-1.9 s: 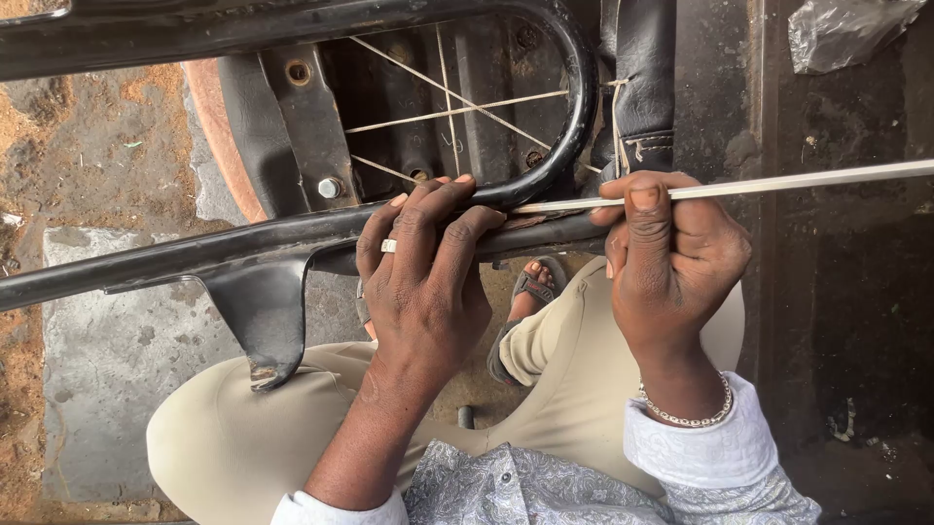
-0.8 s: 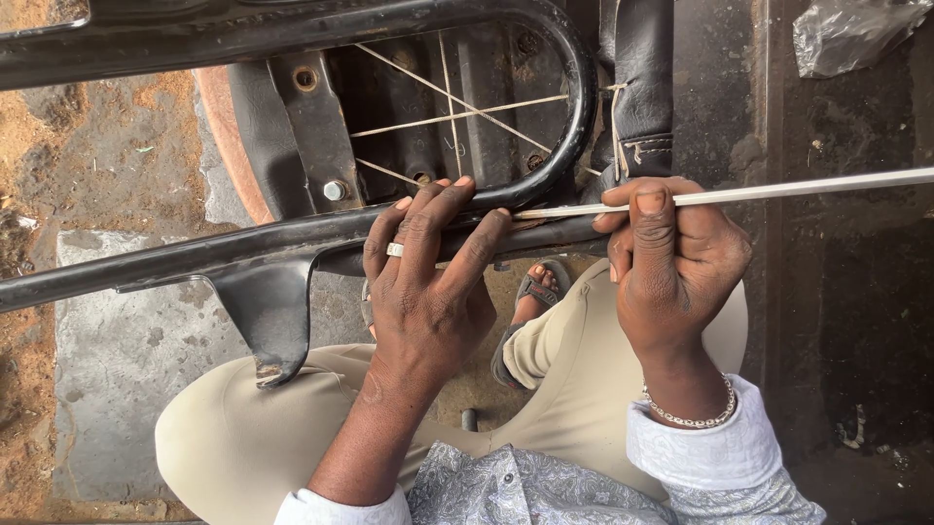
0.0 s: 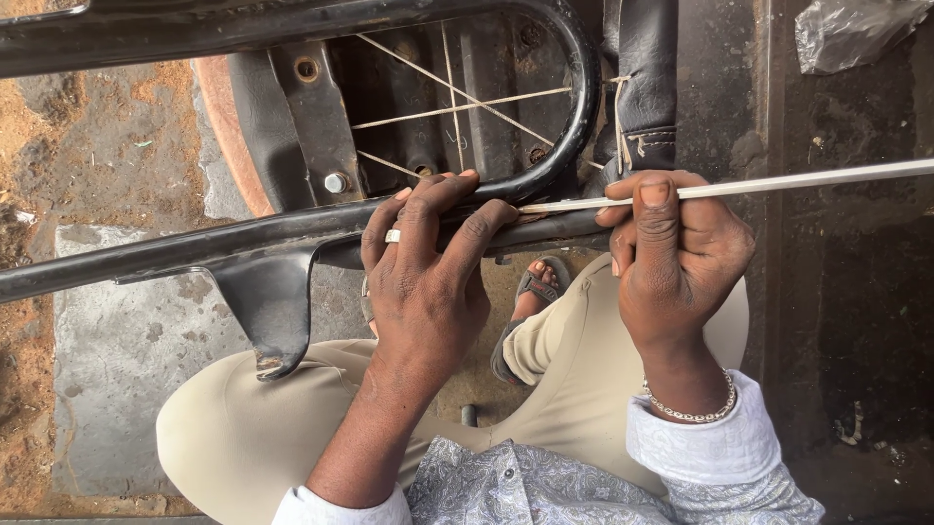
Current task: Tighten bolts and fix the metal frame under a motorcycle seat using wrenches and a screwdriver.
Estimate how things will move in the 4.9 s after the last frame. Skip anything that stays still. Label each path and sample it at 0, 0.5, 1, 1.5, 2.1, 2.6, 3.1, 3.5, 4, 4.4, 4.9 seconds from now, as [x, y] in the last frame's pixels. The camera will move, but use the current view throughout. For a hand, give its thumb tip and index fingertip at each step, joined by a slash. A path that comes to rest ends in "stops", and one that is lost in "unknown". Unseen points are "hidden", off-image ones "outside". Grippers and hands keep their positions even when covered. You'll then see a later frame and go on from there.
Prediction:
long thin metal rod: [733, 187] [896, 210] [620, 390] [648, 339] [704, 364] hidden hidden hidden hidden hidden hidden
small silver wrench: hidden hidden hidden [590, 346] [575, 332] [534, 292] [506, 272] [529, 257] [519, 259] stops
silver hex bolt: hidden hidden hidden hidden hidden [492, 269] [490, 267] [498, 258] [505, 257] [511, 250] [500, 255]
left hand: [465, 245]/[504, 213] [464, 234]/[493, 204] [488, 244]/[552, 210] [537, 257]/[589, 239] [474, 262]/[509, 207] [478, 254]/[510, 203] [475, 241]/[509, 187] [477, 237]/[506, 190] [474, 245]/[487, 205] [468, 249]/[494, 198] [471, 257]/[498, 202]
right hand: [651, 182]/[617, 195] [850, 247]/[820, 264] [597, 402]/[602, 408] [631, 348]/[633, 358] [681, 311]/[686, 308] [535, 304]/[549, 289] [514, 286]/[518, 268] [508, 272]/[520, 260] [507, 271]/[514, 255] [514, 271]/[502, 257] [520, 273]/[530, 253]

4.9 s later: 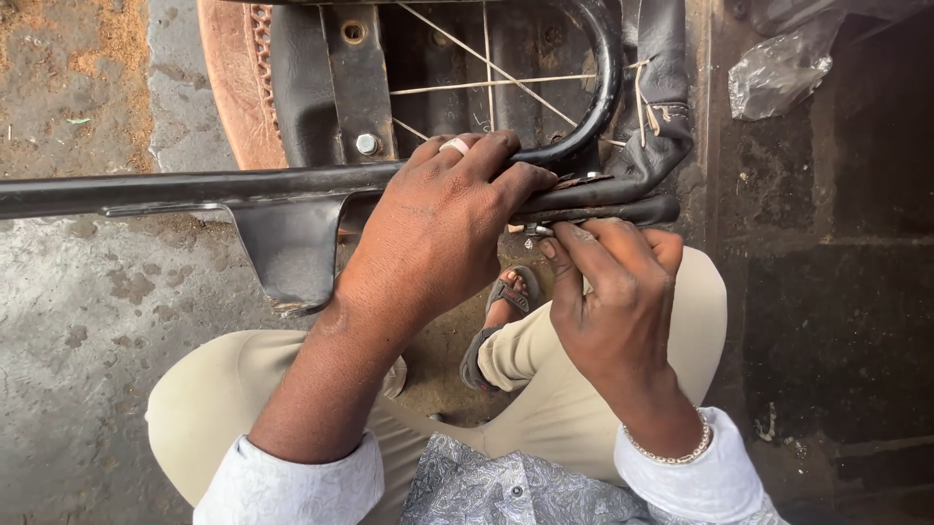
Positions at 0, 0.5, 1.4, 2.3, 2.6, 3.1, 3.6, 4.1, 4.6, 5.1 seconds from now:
small silver wrench: [544, 230] [529, 235] [550, 244] [605, 242] [546, 236] [548, 244] [542, 249] [539, 289] [533, 311] [528, 317]
silver hex bolt: [530, 227] [531, 231] [534, 229] [535, 233] [535, 232] [537, 236] [532, 247] [531, 288] [529, 309] [527, 314]
left hand: [508, 225]/[539, 174] [504, 226]/[534, 176] [507, 225]/[542, 174] [508, 217]/[543, 173] [520, 225]/[543, 174] [515, 219]/[544, 173] [524, 262]/[549, 178] [498, 244]/[528, 198] [523, 235]/[529, 209] [512, 230]/[523, 209]
right hand: [549, 243]/[557, 226] [536, 242]/[513, 226] [542, 254]/[549, 241] [557, 245]/[559, 231] [556, 242]/[559, 226] [543, 253]/[545, 242] [543, 249]/[542, 239] [547, 291]/[552, 278] [537, 303]/[538, 296] [528, 317]/[517, 298]

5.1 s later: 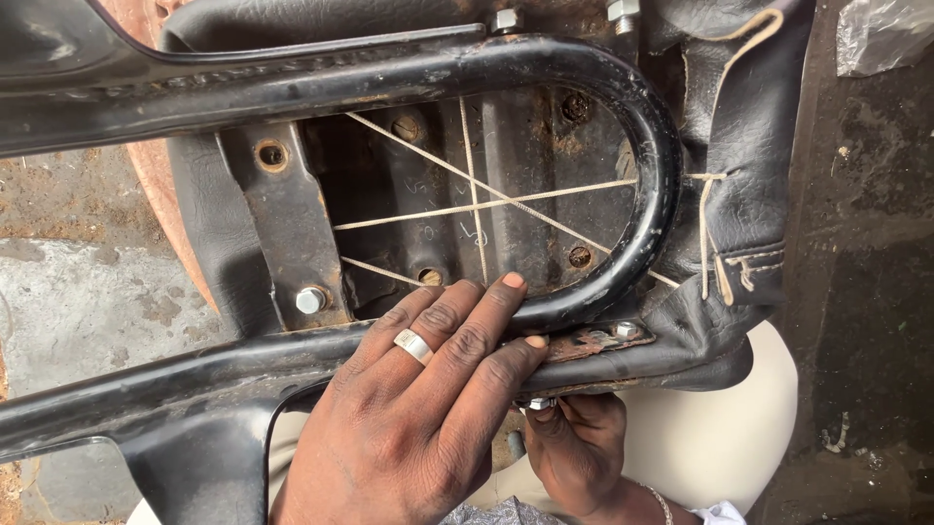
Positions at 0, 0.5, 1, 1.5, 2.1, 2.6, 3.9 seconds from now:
small silver wrench: [540, 404] [541, 396] [540, 392] [538, 391] [558, 382] [533, 365] [566, 386]
silver hex bolt: [539, 401] [541, 393] [540, 390] [540, 386] [541, 377] hidden hidden
left hand: [502, 381]/[521, 345] [498, 404]/[534, 332] [498, 398]/[534, 322] [506, 400]/[533, 321] [504, 392]/[527, 330] [493, 389]/[519, 320] [504, 388]/[564, 319]
right hand: [539, 403]/[528, 371] [540, 398]/[537, 362] [541, 393]/[537, 351] [539, 400]/[521, 408] [555, 393]/[565, 357] [549, 375]/[517, 378] [577, 410]/[586, 381]

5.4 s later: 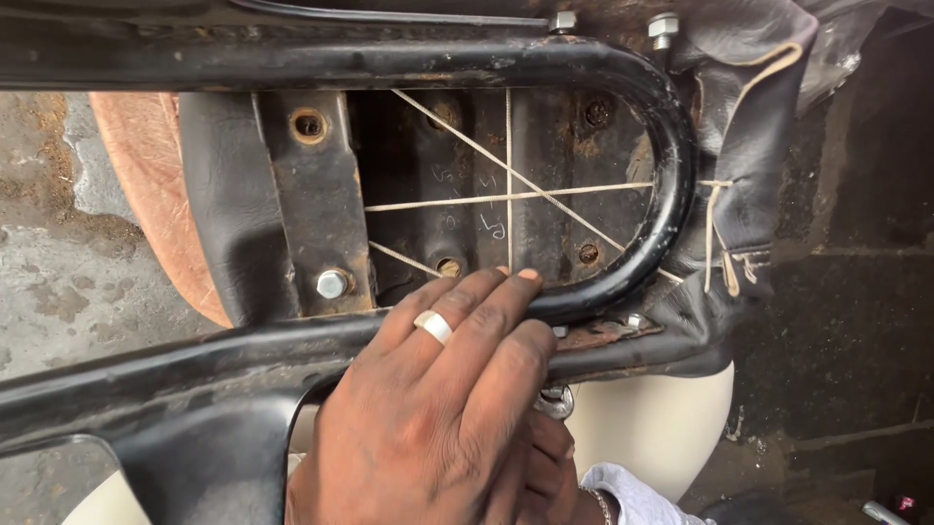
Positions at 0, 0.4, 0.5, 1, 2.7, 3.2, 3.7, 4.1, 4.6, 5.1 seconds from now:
small silver wrench: hidden [545, 455] outside [715, 442] hidden hidden hidden [638, 336] [697, 330] [681, 330]
red-handled pliers: hidden hidden hidden hidden [652, 466] [652, 466] [622, 431] outside hidden hidden
left hand: [533, 427]/[537, 327] [513, 423]/[531, 343] [506, 424]/[527, 349] [509, 378]/[539, 276] unknown

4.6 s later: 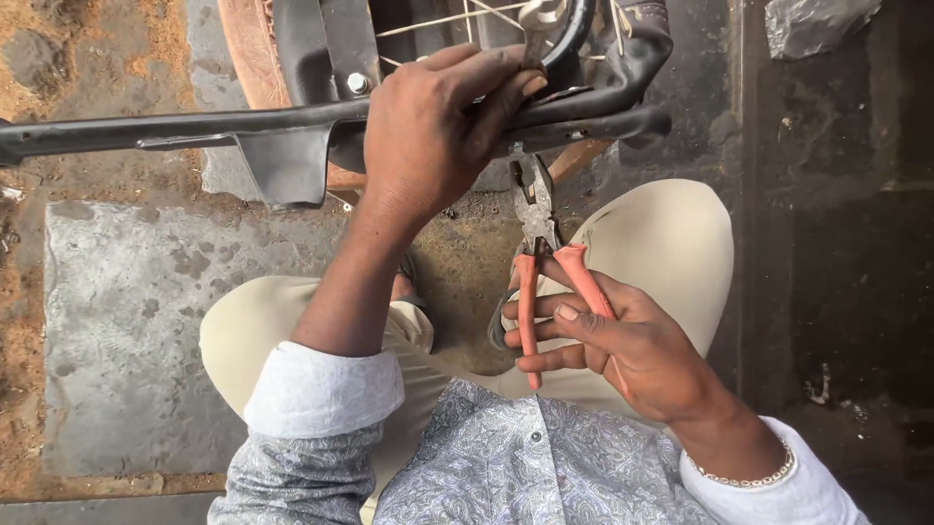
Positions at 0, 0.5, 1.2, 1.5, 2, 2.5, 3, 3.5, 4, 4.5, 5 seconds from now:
small silver wrench: [537, 26] [541, 42] [528, 82] [543, 96] [552, 113] [547, 117] [538, 44] [537, 27] [537, 6] outside outside
red-handled pliers: [546, 262] [534, 192] [514, 132] [509, 183] [509, 181] [499, 171] hidden hidden hidden hidden hidden
left hand: [535, 79]/[527, 57] [537, 86]/[527, 65] [519, 110]/[526, 76] [519, 119]/[533, 72] [527, 115]/[538, 76] [518, 140]/[535, 80] [539, 90]/[535, 64] [541, 88]/[535, 59] [552, 65]/[536, 37] [509, 7]/outside outside
right hand: [569, 308]/[529, 266] [556, 287]/[504, 261] [537, 302]/[481, 276] [521, 327]/[483, 308] [511, 321]/[475, 299] [513, 321]/[493, 338] unknown

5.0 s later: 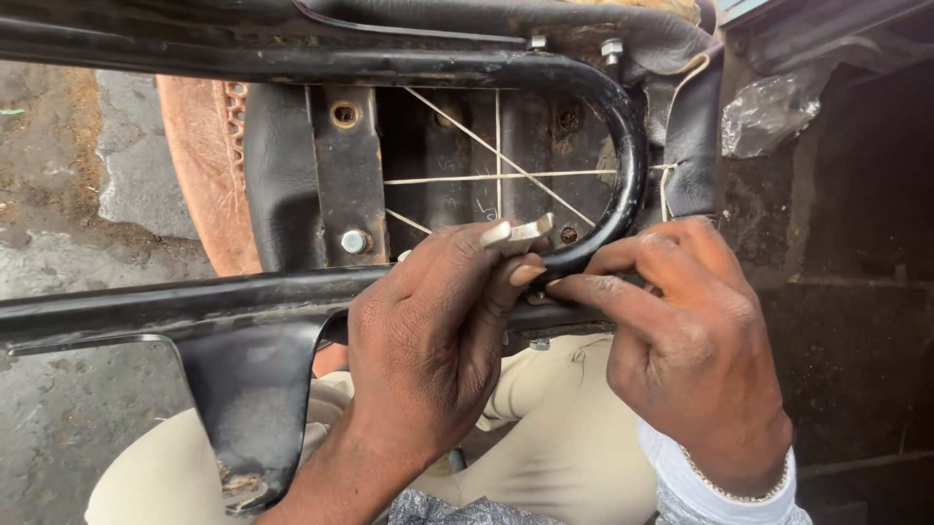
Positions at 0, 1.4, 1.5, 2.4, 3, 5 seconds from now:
small silver wrench: [518, 233] [609, 274] [634, 288] [628, 278] [627, 284] [585, 310]
left hand: [531, 265]/[524, 228] [564, 325]/[539, 302] [572, 345]/[554, 330] [577, 357]/[557, 337] [578, 359]/[554, 324] [582, 383]/[580, 301]
right hand: [620, 288]/[561, 277] [628, 329]/[577, 298] [626, 327]/[581, 301] [656, 302]/[620, 265] [653, 258]/[644, 209] [619, 242]/[606, 200]

